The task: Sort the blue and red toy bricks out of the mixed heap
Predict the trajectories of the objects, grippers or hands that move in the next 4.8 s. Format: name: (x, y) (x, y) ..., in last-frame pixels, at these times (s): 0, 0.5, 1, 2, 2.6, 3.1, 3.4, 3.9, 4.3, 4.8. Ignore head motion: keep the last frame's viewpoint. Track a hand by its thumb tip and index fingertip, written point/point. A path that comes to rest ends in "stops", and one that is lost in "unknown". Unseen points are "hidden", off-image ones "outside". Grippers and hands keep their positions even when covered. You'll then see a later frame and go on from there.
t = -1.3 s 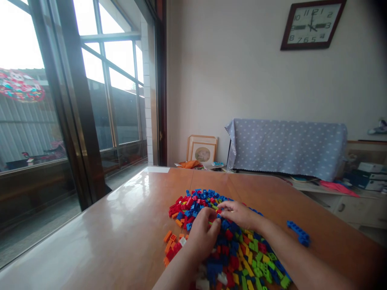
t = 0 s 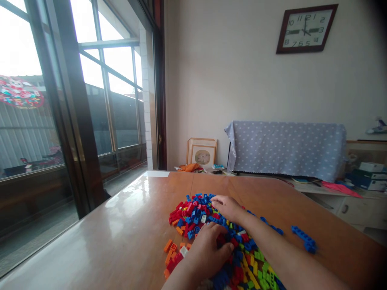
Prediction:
heap of mixed toy bricks: (218, 242) (207, 236) (212, 245) (220, 244) (226, 252) (223, 250) (222, 249) (219, 246) (222, 248) (225, 248)
left hand: (230, 246)/(230, 237) (178, 203)/(183, 206) (187, 210)/(187, 209) (215, 230)/(210, 216) (232, 266)/(226, 235) (213, 236)/(213, 229) (205, 228)/(205, 219) (203, 219)/(202, 215) (225, 244)/(220, 229) (214, 229)/(214, 223)
right hand: (212, 203)/(210, 201) (186, 196)/(187, 192) (186, 210)/(189, 213) (211, 204)/(211, 203) (223, 219)/(218, 215) (236, 262)/(226, 247) (231, 249)/(224, 239) (214, 230)/(212, 224) (235, 238)/(228, 225) (279, 223)/(271, 219)

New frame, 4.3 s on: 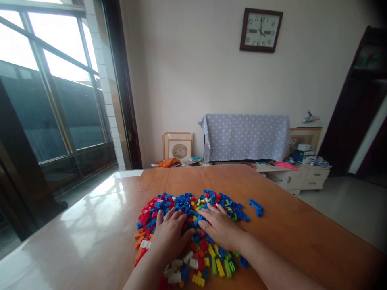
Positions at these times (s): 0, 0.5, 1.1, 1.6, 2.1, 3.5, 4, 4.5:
heap of mixed toy bricks: (190, 232) (194, 231) (196, 229) (192, 224) (195, 229) (196, 234) stops
left hand: (193, 229)/(190, 216) (184, 218)/(184, 212) (215, 249)/(214, 224) (200, 233)/(199, 217) (191, 225)/(192, 216) (183, 216)/(185, 212) (185, 216)/(187, 211) (198, 225)/(201, 218)
right hand: (200, 221)/(197, 211) (237, 200)/(232, 199) (240, 206)/(237, 208) (226, 211)/(220, 207) (237, 203)/(231, 200) (235, 233)/(234, 229) (233, 215)/(228, 215) (228, 229)/(227, 227)

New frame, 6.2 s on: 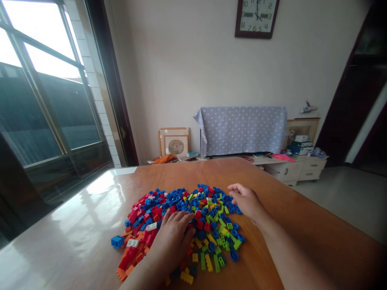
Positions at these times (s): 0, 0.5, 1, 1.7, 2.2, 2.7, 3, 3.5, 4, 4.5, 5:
left hand: (193, 228)/(199, 217) (195, 230)/(199, 218) (194, 230)/(198, 218) (193, 230)/(197, 220) (193, 230)/(197, 221) (193, 230)/(196, 221) (193, 230)/(197, 220) (205, 244)/(201, 217) (207, 255)/(202, 218) (201, 246)/(208, 226) (203, 267)/(207, 224)
right hand: (231, 193)/(227, 190) (224, 203)/(217, 193) (230, 191)/(226, 186) (244, 189)/(241, 185) (235, 203)/(230, 201) (246, 187)/(242, 184) (225, 196)/(224, 194) (202, 208)/(202, 199) (202, 186)/(199, 188) (192, 187)/(194, 188) (191, 193)/(191, 194)

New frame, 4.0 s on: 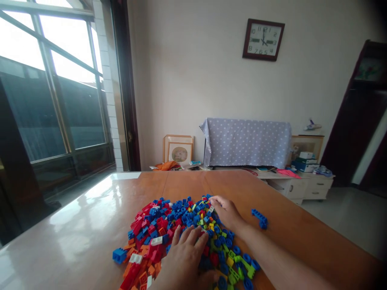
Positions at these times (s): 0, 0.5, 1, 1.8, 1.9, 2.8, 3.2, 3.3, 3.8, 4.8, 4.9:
heap of mixed toy bricks: (186, 242) (187, 242) (186, 247) (181, 250) (182, 249) (184, 249) (182, 251) (182, 251) (177, 237) stops
left hand: (222, 281)/(213, 236) (212, 269)/(218, 245) outside/(217, 243) outside/(219, 243) outside/(220, 244) outside/(218, 245) outside/(216, 244) outside/(216, 244) (200, 244)/(204, 231) (199, 240)/(195, 223) (199, 239)/(195, 223)
right hand: (213, 199)/(208, 201) (199, 199)/(201, 199) (199, 205)/(198, 206) (203, 188)/(199, 191) (211, 189)/(208, 192) (203, 208)/(201, 211) (195, 211)/(194, 216) (198, 206)/(197, 212) (184, 182)/(185, 180) (185, 191)/(185, 189) (185, 192)/(188, 193)

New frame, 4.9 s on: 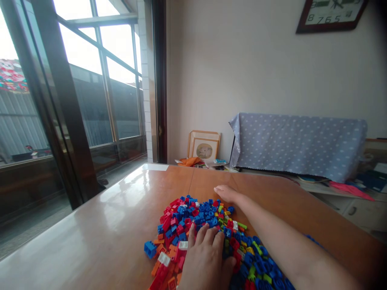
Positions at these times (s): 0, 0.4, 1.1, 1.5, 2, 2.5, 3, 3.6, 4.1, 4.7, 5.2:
heap of mixed toy bricks: (209, 244) (213, 259) (216, 280) (213, 271) (221, 272) (218, 261) (220, 260) (220, 263) (229, 278) (227, 276) (225, 283)
left hand: (236, 259)/(229, 235) (236, 260)/(229, 236) (232, 253)/(224, 229) (230, 251)/(223, 229) (230, 249)/(224, 229) (231, 249)/(226, 229) (232, 251)/(227, 230) (228, 250)/(226, 231) (219, 241)/(221, 230) (229, 264)/(233, 254) (230, 261)/(233, 253)
right hand: (213, 192)/(215, 193) (231, 200)/(232, 210) outside/(265, 271) outside/(241, 250) (250, 269)/(241, 232) (265, 232)/(259, 217) (257, 237)/(253, 216) (290, 241)/(284, 243) (283, 267)/(276, 263) (270, 263)/(266, 263) (265, 256)/(257, 250)

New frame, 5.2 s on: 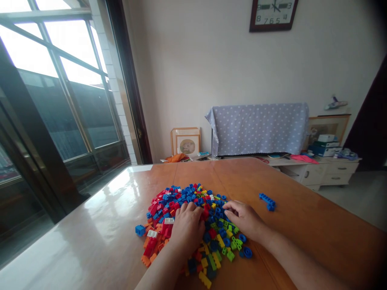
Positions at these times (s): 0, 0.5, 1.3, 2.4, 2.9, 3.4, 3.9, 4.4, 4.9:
handful of red toy bricks: hidden hidden hidden (201, 207) (216, 205) (215, 205) (195, 206) (194, 212) (195, 212)
left hand: (202, 221)/(205, 216) (202, 221)/(206, 217) (203, 220)/(209, 214) (203, 211)/(203, 204) (208, 216)/(209, 205) (204, 205)/(207, 200) (195, 201)/(211, 200) (196, 203)/(203, 202) (198, 204)/(204, 201)
right hand: (227, 213)/(223, 211) (215, 220)/(204, 207) (210, 216)/(204, 217) (204, 207)/(201, 208) (213, 196)/(210, 202) (214, 196)/(210, 199) (196, 207)/(192, 205) (200, 216)/(193, 199) (203, 219)/(191, 198)

